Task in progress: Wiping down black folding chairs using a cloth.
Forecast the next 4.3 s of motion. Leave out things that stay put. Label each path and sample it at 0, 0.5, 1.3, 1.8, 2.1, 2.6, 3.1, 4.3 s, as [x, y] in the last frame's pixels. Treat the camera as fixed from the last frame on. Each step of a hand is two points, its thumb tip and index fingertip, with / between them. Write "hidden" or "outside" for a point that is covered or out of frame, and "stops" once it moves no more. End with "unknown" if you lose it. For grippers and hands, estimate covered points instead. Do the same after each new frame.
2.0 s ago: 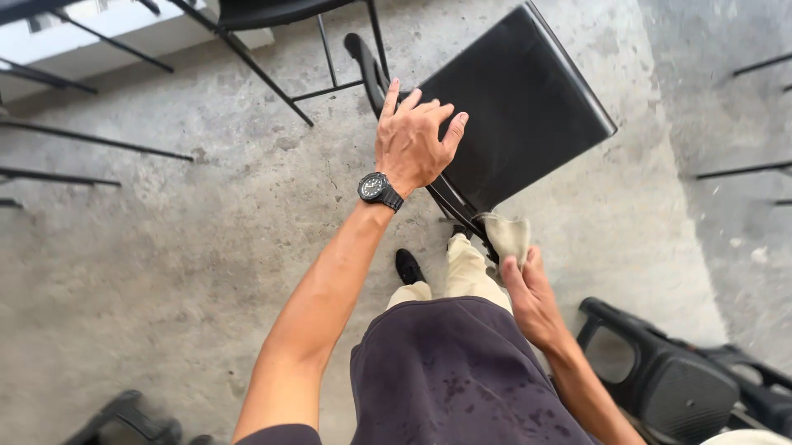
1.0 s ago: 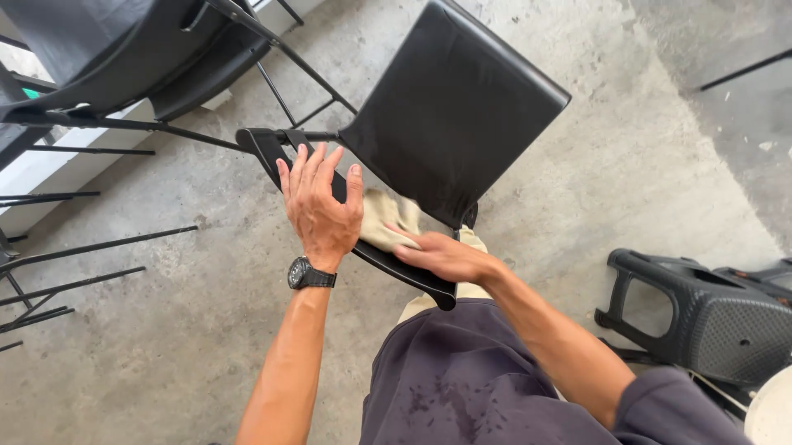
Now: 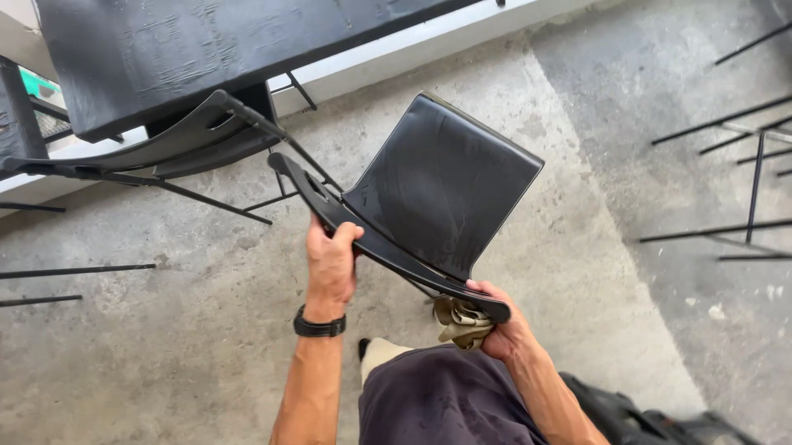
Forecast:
black high chair with slotted backrest: [427, 210] [388, 143] [306, 134] [307, 174] [309, 165] [379, 119] [500, 102] [553, 116]
beige cleaning cloth: [462, 321] [472, 212] [484, 82] [345, 214] [385, 195] [489, 146] [482, 157] [509, 181]
left hand: [358, 229]/[340, 201] [356, 184]/[307, 167] [230, 193]/[228, 187] [230, 212]/[243, 214] [262, 203]/[264, 216] [407, 166]/[390, 178] [486, 136]/[466, 152] [529, 148]/[506, 156]
right hand: [460, 267]/[462, 296] [472, 174]/[477, 190] [484, 68]/[476, 59] [364, 230]/[321, 219] [387, 213]/[411, 216] [518, 118]/[502, 125] [469, 162]/[457, 148] [538, 178]/[532, 165]

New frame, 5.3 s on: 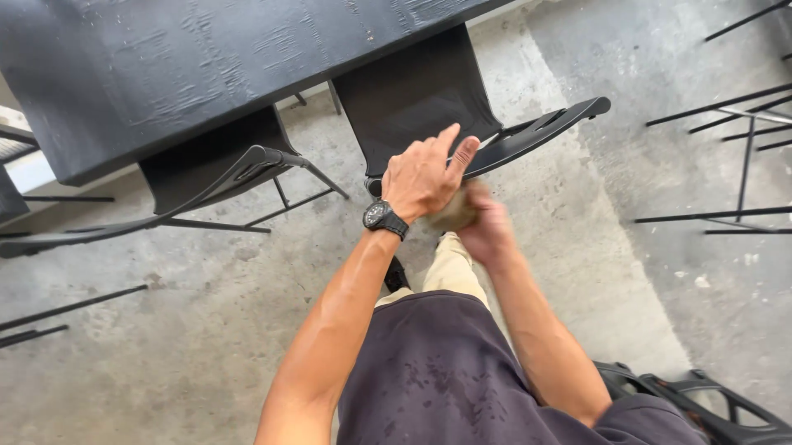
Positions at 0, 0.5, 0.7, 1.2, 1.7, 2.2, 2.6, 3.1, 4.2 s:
black high chair with slotted backrest: [423, 117] [438, 116] [439, 116] [444, 118] [434, 149] [429, 146] [448, 131] [458, 166] [428, 172]
beige cleaning cloth: [452, 213] [423, 204] [447, 184] [672, 124] [422, 229] [501, 169] [435, 181] [458, 237] [375, 247]
left hand: [474, 142]/[455, 132] [448, 139]/[428, 117] [461, 163]/[429, 129] [454, 168]/[423, 139] [418, 171]/[389, 158] [406, 149]/[388, 165] [406, 130]/[389, 150] [342, 225]/[310, 238] [324, 265]/[323, 279]
right hand: [470, 188]/[465, 186] [417, 202]/[417, 207] [442, 196]/[442, 192] [661, 132]/[664, 124] [423, 235]/[424, 226] [527, 182]/[512, 171] [449, 209]/[427, 189] [491, 238]/[439, 227] [386, 265]/[373, 259]

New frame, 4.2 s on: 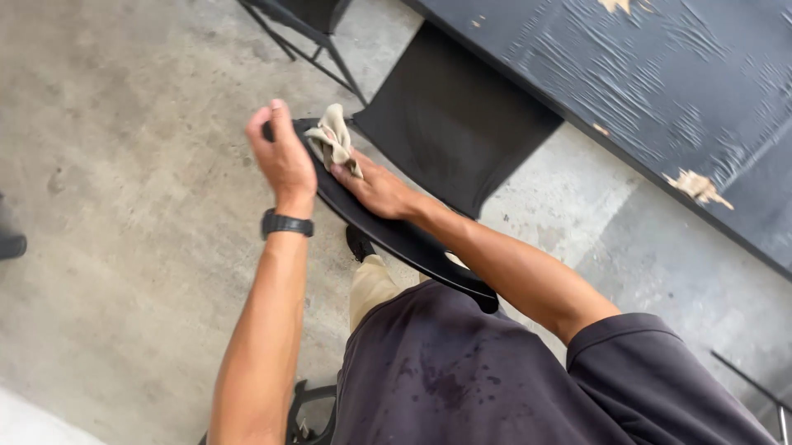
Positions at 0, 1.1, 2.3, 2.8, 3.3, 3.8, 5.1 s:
black high chair with slotted backrest: [439, 142] [502, 107] [451, 105] [450, 111] [453, 107] [456, 106] [476, 101]
beige cleaning cloth: [333, 140] [419, 120] [424, 177] [361, 157] [423, 207] [425, 188] [554, 221]
left hand: [275, 100]/[269, 109] [313, 97]/[286, 100] [293, 74]/[276, 78] [294, 66]/[277, 71] [295, 66]/[281, 72] [294, 70]/[274, 76] [336, 50]/[336, 31]
right hand: [320, 163]/[324, 145] [428, 160]/[422, 135] [452, 208]/[444, 212] [344, 156]/[369, 171] [409, 216]/[425, 229] [412, 187]/[423, 199] [569, 198]/[544, 210]

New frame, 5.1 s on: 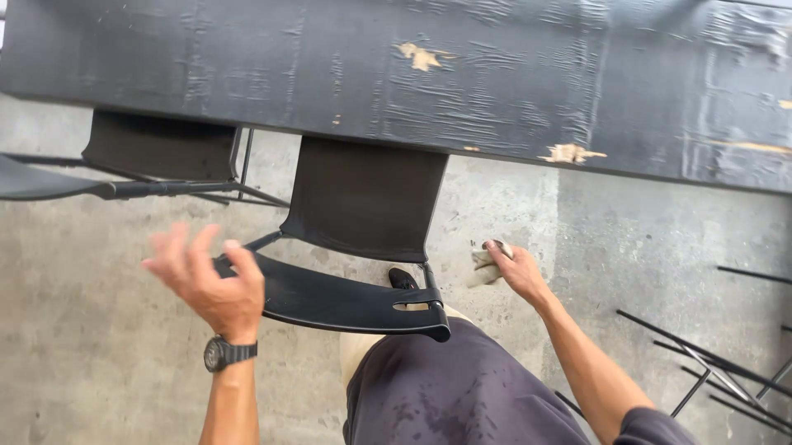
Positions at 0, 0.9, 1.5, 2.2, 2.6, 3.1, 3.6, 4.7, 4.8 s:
black high chair with slotted backrest: [361, 220] [378, 250] [346, 265] [303, 257] [308, 237] [402, 265] [410, 266] [354, 229] [348, 226]
beige cleaning cloth: [488, 263] [457, 317] [464, 293] [272, 330] [355, 302] [515, 348] [416, 307] [336, 289] [380, 289]
left hand: [224, 245]/[217, 230] [380, 304]/[384, 294] [394, 322]/[382, 295] [229, 304]/[234, 297] [252, 294]/[256, 287] [326, 300]/[331, 273] [368, 331]/[372, 300] [325, 308]/[316, 243] [328, 310]/[317, 242]
right hand: [487, 241]/[476, 256] [471, 304]/[451, 317] [478, 296]/[456, 296] [251, 348]/[267, 333] [347, 302]/[370, 314] [515, 379]/[514, 364] [453, 299]/[436, 286] [325, 303]/[317, 290] [390, 302]/[374, 290]

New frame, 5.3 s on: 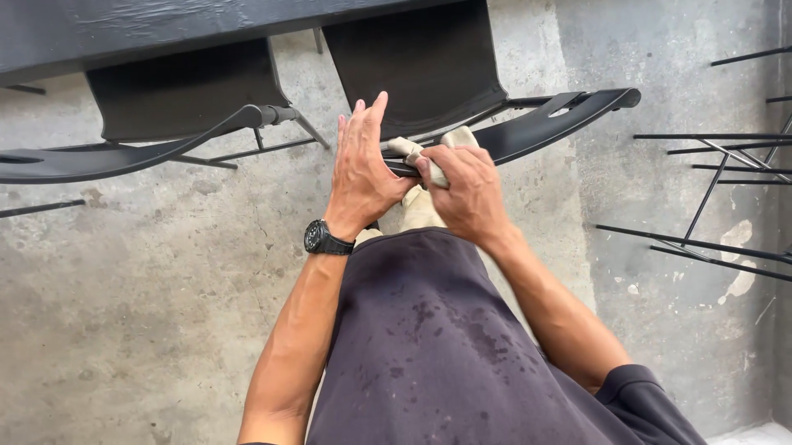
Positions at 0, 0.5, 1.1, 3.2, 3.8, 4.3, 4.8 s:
black high chair with slotted backrest: [427, 93] [429, 81] [301, 2] stops
beige cleaning cloth: [433, 153] [418, 147] hidden outside outside [763, 206] outside
black high chair with slotted backrest: [724, 198] [724, 198] [724, 198] [781, 256] [782, 189] [746, 131] [728, 89]
left hand: [427, 172]/[384, 95] [429, 163]/[387, 94] [413, 164]/[384, 116] [429, 134]/[404, 143] [520, 193]/[494, 180] [595, 172]/[577, 150] [737, 142]/[697, 85]
right hand: [419, 163]/[419, 157] [430, 174]/[406, 154] [504, 120]/[509, 121] outside outside [785, 172]/[766, 167] outside

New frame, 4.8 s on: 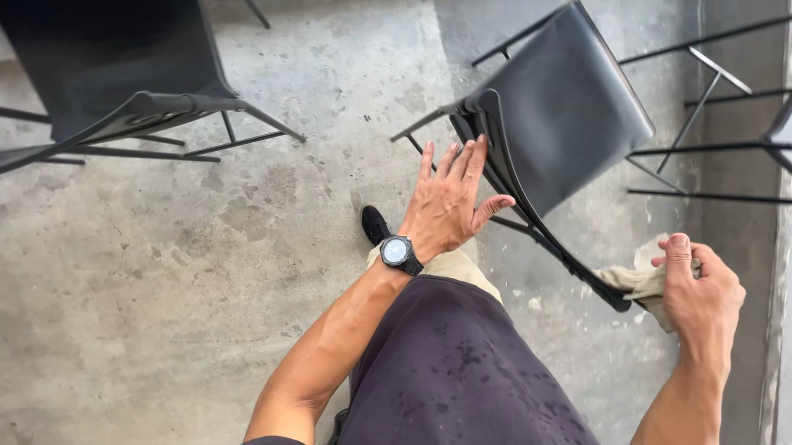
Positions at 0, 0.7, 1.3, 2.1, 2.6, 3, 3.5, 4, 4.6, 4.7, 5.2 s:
beige cleaning cloth: [646, 284] [494, 273] [556, 220] [450, 107] [460, 40] [413, 145] [404, 51] [475, 8] [474, 57] [445, 115] [385, 25]
black high chair with slotted backrest: [551, 130] [522, 109] [450, 107] [451, 44] outside outside [472, 2] [473, 7] [472, 5] outside outside
left hand: [515, 201]/[484, 135] [395, 125]/[400, 91] [288, 27]/outside [308, 41]/[284, 7] [313, 57]/[288, 29] [305, 54]/[284, 22] [300, 57]/[280, 33] [301, 53]/[279, 36] [301, 51]/[280, 35] [305, 44]/[286, 29] [314, 9]/[291, 4]
right hand: [673, 231]/[659, 243] [474, 228]/[462, 248] [571, 192]/[558, 196] [434, 140]/[446, 111] [431, 67]/[459, 26] [420, 180]/[405, 156] [395, 82]/[393, 59] [489, 30]/[462, 12] [476, 91]/[465, 69] [461, 146]/[441, 125] [376, 51]/[367, 19]

